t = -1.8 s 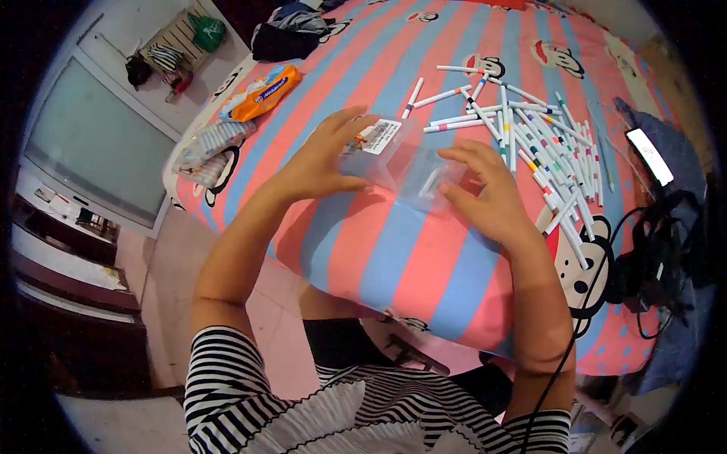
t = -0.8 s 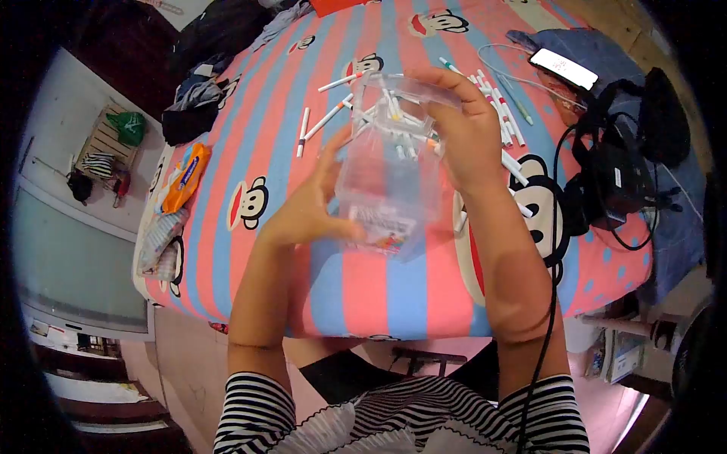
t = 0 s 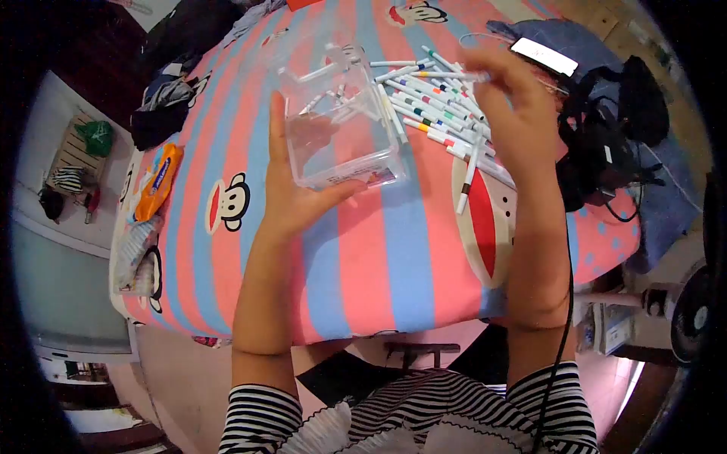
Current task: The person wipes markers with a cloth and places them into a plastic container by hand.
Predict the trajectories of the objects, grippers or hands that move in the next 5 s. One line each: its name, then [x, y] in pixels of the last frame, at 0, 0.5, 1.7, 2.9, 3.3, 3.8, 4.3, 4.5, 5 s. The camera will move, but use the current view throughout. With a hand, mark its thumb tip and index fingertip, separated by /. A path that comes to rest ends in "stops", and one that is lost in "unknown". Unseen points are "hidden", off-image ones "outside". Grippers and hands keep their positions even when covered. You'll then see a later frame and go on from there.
clear plastic container with hinged lid: [343, 131] [343, 126] [333, 115] [362, 141] [345, 126] [315, 117] [318, 119] [320, 119] [332, 124]
white marker with dark brown band: [468, 179] [452, 168] [348, 86] [428, 81] [373, 145] hidden hidden hidden hidden
plain white marker: hidden hidden hidden hidden hidden hidden [401, 110] [414, 94] [427, 70]
left hand: [365, 186]/[284, 93] [357, 171]/[272, 106] [360, 170]/[269, 98] [376, 196]/[304, 98] [362, 179]/[287, 95] [341, 157]/[254, 100] [345, 157]/[260, 98] [350, 160]/[264, 97] [357, 160]/[282, 97]
right hand: [470, 85]/[459, 50] [446, 169]/[441, 149] [381, 59]/outside [420, 92]/[415, 65] [400, 99]/[390, 78] [397, 141]/[392, 122] [408, 120]/[409, 106] [427, 86]/[426, 83] [485, 58]/[465, 55]

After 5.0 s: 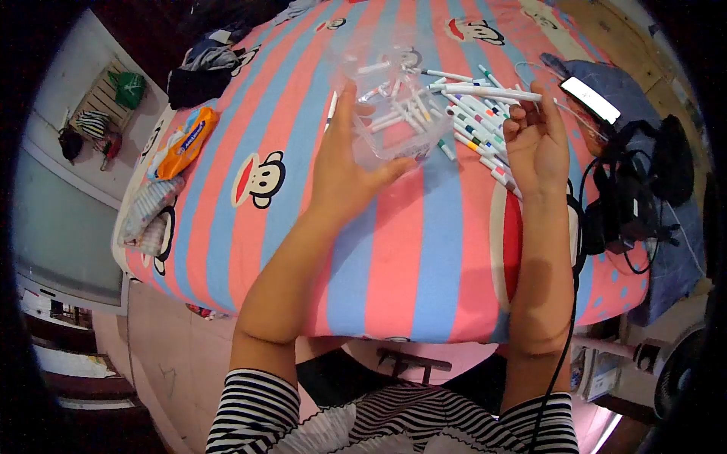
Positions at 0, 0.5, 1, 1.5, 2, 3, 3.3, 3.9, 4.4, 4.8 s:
clear plastic container with hinged lid: [395, 123] [423, 152] [437, 166] [424, 154] [419, 143] [404, 138] [414, 141] [394, 123] [385, 130] [381, 145]
white marker with dark brown band: hidden hidden [416, 143] [434, 192] [408, 173] hidden hidden hidden hidden hidden
plain white marker: [493, 92] [537, 154] [540, 161] [539, 151] [527, 148] [490, 119] [457, 140] [421, 134] hidden hidden
left hand: [411, 164]/[350, 83] [429, 189]/[449, 169] [440, 205]/[449, 208] [436, 190]/[430, 161] [425, 184]/[371, 94] [407, 185]/[376, 92] [427, 198]/[391, 98] [407, 170]/[346, 82] [402, 168]/[340, 84] [401, 160]/[338, 84]
right hand: [549, 94]/[530, 86] [555, 101]/[541, 93] [557, 103]/[545, 94] [561, 102]/[542, 91] [539, 100]/[520, 92] [550, 101]/[514, 81] [466, 124]/[463, 91] [454, 148]/[452, 133] [484, 119]/[481, 100] [351, 353]/[332, 344]

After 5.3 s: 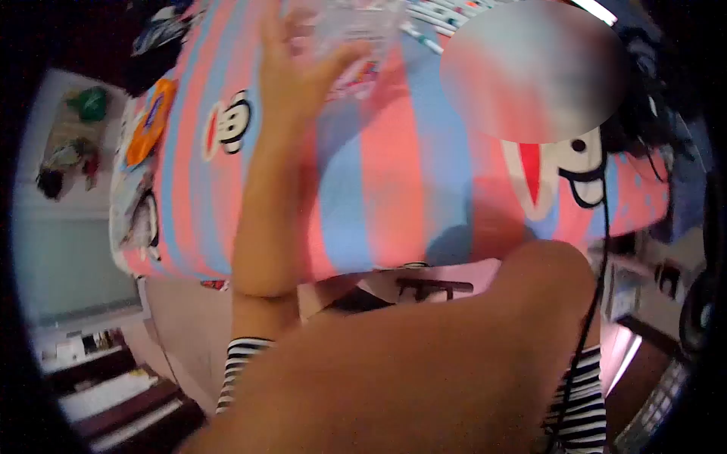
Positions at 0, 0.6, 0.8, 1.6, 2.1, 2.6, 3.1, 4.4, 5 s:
clear plastic container with hinged lid: [358, 43] [354, 77] [349, 79] [309, 14] [328, 18] [357, 9] [368, 4] [376, 19] [370, 18]
white marker with teal band: [418, 36] [418, 36] [418, 36] [418, 36] [424, 50] outside [424, 9] [402, 26] [399, 22]
white marker with orange-yellow band: [469, 40] [469, 40] [469, 40] [469, 40] [469, 40] [469, 40] hidden outside outside
left hand: [371, 49]/outside [374, 47]/outside [364, 40]/outside [338, 31]/[237, 0] [358, 41]/outside [377, 56]/outside [391, 67]/outside [384, 68]/outside [383, 64]/outside
right hand: [338, 324]/[315, 309] [348, 351]/[325, 333] [348, 348]/[326, 327] [438, 41]/[430, 24] [468, 72]/[458, 56] outside [432, 1]/outside outside outside

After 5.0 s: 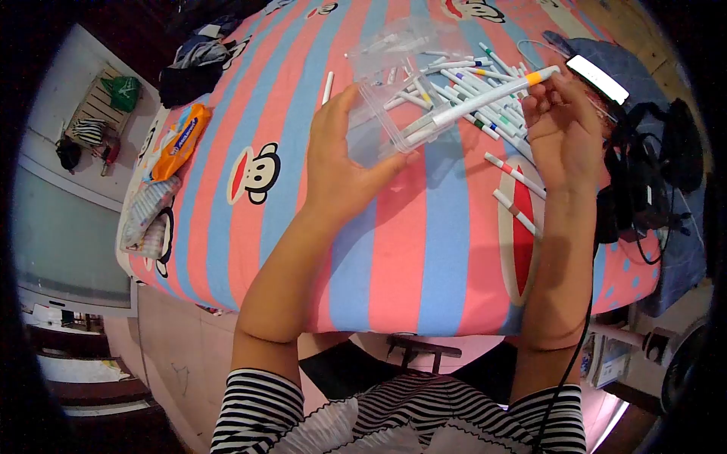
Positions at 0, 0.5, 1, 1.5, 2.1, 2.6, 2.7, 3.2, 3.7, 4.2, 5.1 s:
clear plastic container with hinged lid: [400, 111] [397, 110] [343, 92] [361, 95] [399, 109] [387, 103] [387, 101] [387, 104] [363, 97] [370, 96] [403, 108]
white marker with orange-yellow band: [495, 95] [530, 118] [418, 145] [481, 82] [441, 121] [418, 117] [418, 117] [417, 118] hidden hidden hidden
white marker with light brown band: [519, 217] [519, 217] [519, 217] [519, 217] [519, 217] [519, 217] [525, 238] [469, 206] [457, 212] [422, 196] [459, 114]
left hand: [405, 156]/[359, 83] [400, 150]/[351, 85] [367, 115]/[300, 80] [382, 128]/[321, 81] [401, 156]/[358, 84] [393, 146]/[339, 81] [396, 147]/[340, 81] [392, 142]/[341, 85] [385, 127]/[325, 84] [388, 129]/[327, 85] [401, 156]/[359, 86]
right hand: [563, 80]/[548, 64] [564, 78]/[549, 68] [449, 146]/[444, 122] [501, 91]/[497, 78] [466, 95]/[459, 84] [500, 199]/[494, 182] [492, 202]/[483, 187] [470, 199]/[454, 173] [460, 172]/[445, 149] [452, 206]/[441, 194] [478, 104]/[478, 69]

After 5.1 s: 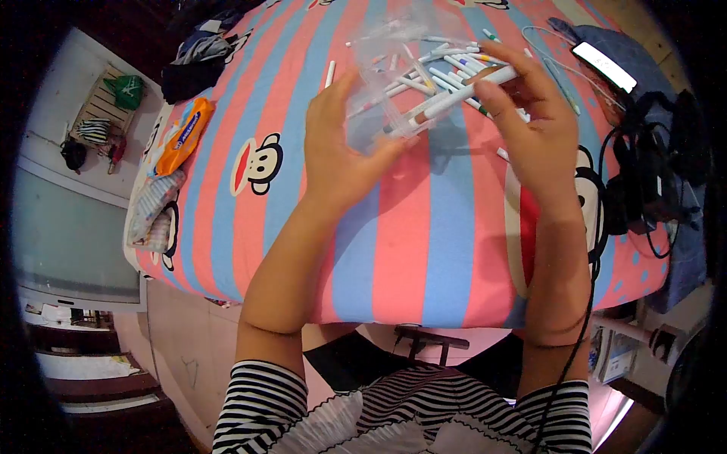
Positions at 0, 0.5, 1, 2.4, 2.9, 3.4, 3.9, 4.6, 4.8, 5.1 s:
clear plastic container with hinged lid: [403, 93] [404, 94] [399, 93] [398, 89] [408, 97] [409, 97] [400, 93] [364, 90] [330, 84] [371, 85]
white marker with dark brown band: hidden hidden hidden hidden hidden hidden hidden [438, 62] [355, 86] [420, 92]
plain white marker: hidden hidden hidden hidden hidden hidden hidden [426, 71] [338, 117] [402, 109]
white marker with teal band: hidden hidden hidden hidden hidden hidden hidden [425, 53] [346, 100] [412, 100]
white marker with orange-yellow band: hidden [430, 113] [429, 111] [421, 103] [429, 110] [436, 117] [428, 111] [416, 83] [328, 131] [391, 117]
white marker with light brown band: [460, 96] [421, 112] hidden hidden hidden hidden hidden [406, 94] [319, 144] [383, 128]
white marker with pink band: [532, 173] [532, 173] [499, 160] [528, 64] [489, 84] [418, 121] [415, 101] [410, 68] [306, 137] [372, 116]
white marker with dark green band: [471, 101] [471, 101] [471, 101] [471, 101] [471, 101] [471, 101] [471, 101] [457, 116] [466, 111] [503, 80]
left hand: [402, 143]/[357, 72] [404, 144]/[359, 73] [405, 141]/[357, 70] [400, 137]/[344, 68] [404, 146]/[362, 72] [409, 145]/[365, 70] [407, 140]/[356, 71] [399, 140]/[301, 85] [383, 126]/[274, 89] [394, 132]/[314, 80]
right hand: [480, 86]/[478, 50] [513, 113]/[504, 98] [478, 161]/[465, 145] [540, 67]/[528, 47] [498, 76]/[493, 43] [489, 81]/[484, 46] [495, 122]/[493, 112] [471, 137]/[475, 130] [466, 125]/[466, 119] [495, 88]/[487, 74]

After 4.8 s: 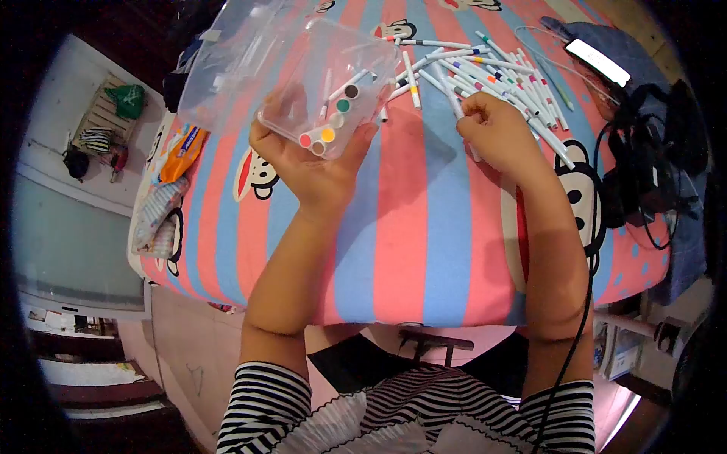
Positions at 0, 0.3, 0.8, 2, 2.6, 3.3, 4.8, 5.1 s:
clear plastic container with hinged lid: [327, 91] [366, 90] [393, 92] [411, 103] [367, 90] [396, 93] [394, 91] [406, 105]
white marker with dark brown band: [351, 92] [414, 96] [448, 94] hidden [431, 67] [447, 99] [446, 96] [459, 113]
plain white marker: [336, 121] [397, 112] [427, 107] [441, 123] [397, 100] [422, 117] [420, 115] [435, 130]
white marker with teal band: [343, 106] [406, 104] [436, 101] [450, 118] [407, 91] [431, 111] [429, 109] [444, 124]
white marker with orange-yellow band: [327, 135] [387, 120] [417, 112] [431, 128] [385, 112] [411, 121] [409, 118] [425, 132]
white marker with light brown band: [318, 148] [379, 131] [408, 117] [422, 135] [377, 124] [406, 131] [404, 127] [419, 143]
white marker with pink band: [306, 141] [369, 119] [395, 128] [409, 145] [365, 138] [396, 139] [395, 135] [410, 149]
white marker with dark green band: [457, 111] [489, 80] [532, 71] [492, 105] [424, 77] [441, 105] [439, 103] [453, 118]
white marker with blue band: hidden hidden [494, 121] [494, 121] [494, 121] [491, 106] [501, 72] [456, 101]
left hand: [380, 129]/[275, 96] [391, 134]/[312, 87] [411, 145]/[350, 88] [421, 155]/[375, 83] [397, 129]/[329, 80] [407, 145]/[363, 87] [408, 144]/[362, 88] [417, 153]/[373, 89]
right hand: [461, 125]/[461, 120] [487, 88]/[479, 75] [553, 55]/[521, 43] [479, 84]/[472, 53] [495, 94]/[490, 80] [483, 102]/[486, 97] [561, 57]/[548, 40] [483, 78]/[481, 67]

